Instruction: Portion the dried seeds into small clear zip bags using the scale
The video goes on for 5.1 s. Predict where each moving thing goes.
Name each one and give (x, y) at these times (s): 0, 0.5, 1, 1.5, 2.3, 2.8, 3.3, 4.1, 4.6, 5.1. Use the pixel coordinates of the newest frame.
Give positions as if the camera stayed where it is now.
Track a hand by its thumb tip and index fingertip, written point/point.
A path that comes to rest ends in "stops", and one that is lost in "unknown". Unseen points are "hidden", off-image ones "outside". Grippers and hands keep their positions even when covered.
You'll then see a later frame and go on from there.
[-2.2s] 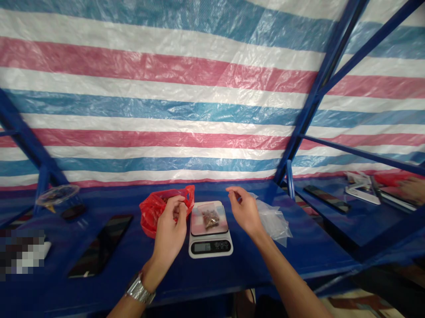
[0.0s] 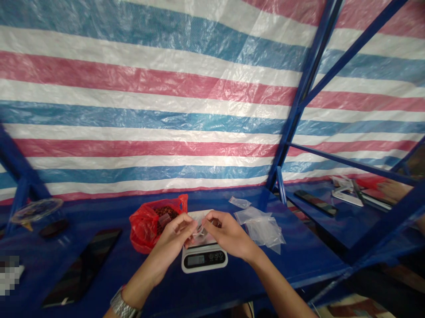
small clear zip bag with seeds: (199, 231) (197, 230) (148, 210) (140, 223) (126, 221) (126, 217) (162, 219) (155, 220) (135, 218) (155, 221)
red plastic bag of dried seeds: (156, 222) (156, 222) (156, 222) (156, 222) (138, 228) (158, 220) stops
small clear scoop cup: (164, 219) (164, 219) (164, 219) (163, 220) (161, 221) (170, 216) (171, 205) (165, 205) (165, 216) hidden
left hand: (199, 220)/(194, 230) (208, 236)/(206, 216) (158, 204)/(157, 211) (153, 222)/(141, 224) (146, 227)/(146, 218) (142, 213)/(135, 210) (170, 216)/(169, 215) (166, 217)/(163, 216) (147, 212)/(143, 212) (170, 215)/(170, 214)
right hand: (201, 221)/(201, 232) (208, 220)/(211, 228) (194, 209)/(195, 217) (166, 220)/(162, 220) (163, 223)/(159, 218) (171, 215)/(167, 212) (178, 210)/(173, 204) (174, 207)/(167, 202) (170, 221)/(162, 218) (169, 214)/(158, 208)

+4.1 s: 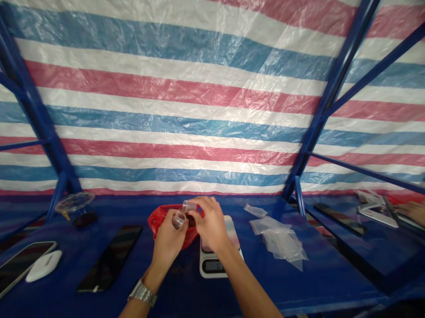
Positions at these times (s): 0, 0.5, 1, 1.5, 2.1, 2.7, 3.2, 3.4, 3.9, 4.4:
small clear zip bag with seeds: (179, 220) (162, 217) (181, 221) (225, 226) (219, 234) (219, 234) (219, 233) (220, 232) (224, 230) (233, 234)
small clear scoop cup: (189, 207) (185, 218) hidden hidden hidden hidden hidden hidden (188, 219) (188, 219)
left hand: (187, 219)/(185, 218) (172, 212)/(168, 212) (194, 217)/(193, 216) (209, 217)/(205, 208) (191, 215)/(192, 210) (185, 212)/(187, 210) (195, 224)/(198, 222) (206, 227)/(207, 226) (227, 219)/(225, 223) (232, 223)/(232, 226)
right hand: (196, 209)/(190, 204) (190, 223)/(183, 219) (193, 216)/(184, 210) (231, 214)/(227, 216) (233, 210)/(228, 211) (233, 216)/(228, 219) (231, 218)/(227, 218) (230, 219)/(227, 221) (235, 219)/(234, 217) (239, 220)/(241, 219)

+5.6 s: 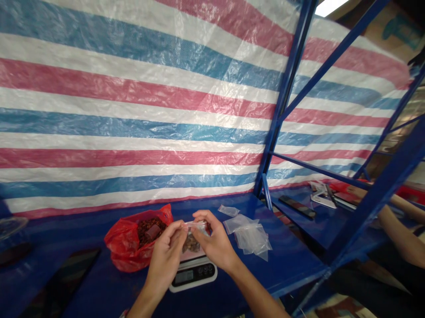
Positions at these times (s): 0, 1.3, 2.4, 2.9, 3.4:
small clear zip bag with seeds: (193, 238) (204, 219) (202, 211) stops
small clear zip bag: (229, 210) (229, 210) (214, 214) (193, 241) (181, 239)
left hand: (190, 227)/(191, 227) (175, 232)/(176, 223) (182, 250)/(180, 234) (194, 234)/(194, 227) (186, 230)/(182, 222)
right hand: (193, 227)/(194, 217) (207, 206)/(206, 199) (221, 217)/(220, 215) (199, 245)/(201, 233) (190, 251)/(189, 242)

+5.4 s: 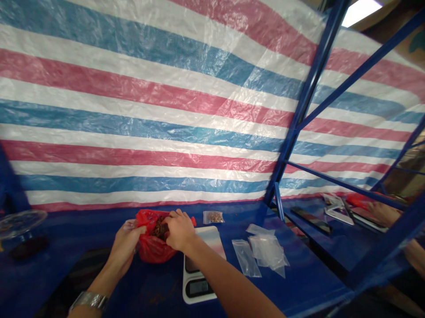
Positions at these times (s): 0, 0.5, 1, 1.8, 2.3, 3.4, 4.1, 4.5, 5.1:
small clear zip bag: (129, 226) (127, 227) (116, 225) (192, 240) (201, 244) (200, 248) (164, 238) (138, 247) (125, 255)
small clear scoop cup: (165, 230) (161, 231) (171, 228) (209, 241) (215, 243) (214, 245) (193, 228) (163, 241) (163, 245)
left hand: (149, 228)/(144, 222) (147, 230)/(140, 222) (134, 220)/(123, 212) (194, 245)/(195, 230) (209, 245)/(209, 228) (215, 251)/(212, 232) (173, 241)/(174, 234) (154, 249)/(144, 248) (150, 255)/(151, 249)
right hand: (166, 236)/(164, 225) (160, 238)/(160, 228) (169, 229)/(166, 222) (203, 246)/(196, 233) (211, 247)/(203, 233) (218, 247)/(199, 233) (197, 233)/(191, 221) (171, 242)/(165, 237) (167, 248)/(160, 240)

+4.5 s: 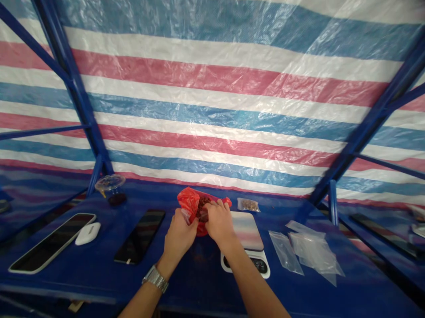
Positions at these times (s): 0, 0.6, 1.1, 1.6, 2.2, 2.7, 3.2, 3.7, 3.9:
small clear zip bag: (184, 215) (176, 218) (172, 217) (170, 215) (167, 213) (187, 210) (218, 218) (231, 224) (238, 226)
small clear scoop cup: (204, 215) (203, 218) (201, 216) (201, 214) (202, 212) (206, 202) (231, 218) (245, 223) (254, 228)
right hand: (210, 217)/(204, 212) (206, 222)/(200, 214) (203, 219)/(196, 213) (205, 216)/(200, 210) (201, 215)/(195, 210) (208, 206)/(202, 200) (229, 219)/(217, 211) (243, 226)/(232, 217) (247, 230)/(239, 221)

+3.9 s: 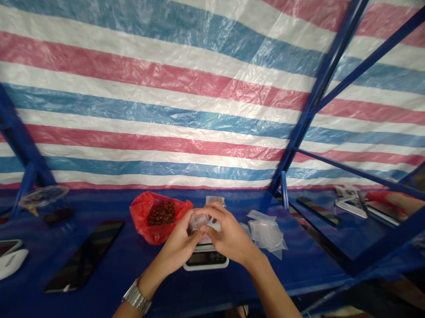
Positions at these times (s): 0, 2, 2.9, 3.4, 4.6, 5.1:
small clear zip bag: (195, 223) (129, 215) (170, 214) (148, 209) (187, 223) (133, 215)
red plastic bag of dried seeds: (158, 217) (143, 223) (156, 215) (156, 215) (156, 215) (147, 221)
small clear scoop cup: (211, 223) (164, 217) (174, 208) (162, 216) stops
left hand: (207, 226)/(207, 214) (147, 217)/(146, 216) (177, 212)/(176, 207) (158, 203)/(155, 202) (189, 227)/(193, 217) (149, 214)/(134, 217)
right hand: (202, 225)/(193, 218) (166, 219)/(158, 218) (185, 208)/(166, 203) (170, 202)/(164, 187) (201, 212)/(195, 216) (162, 220)/(162, 217)

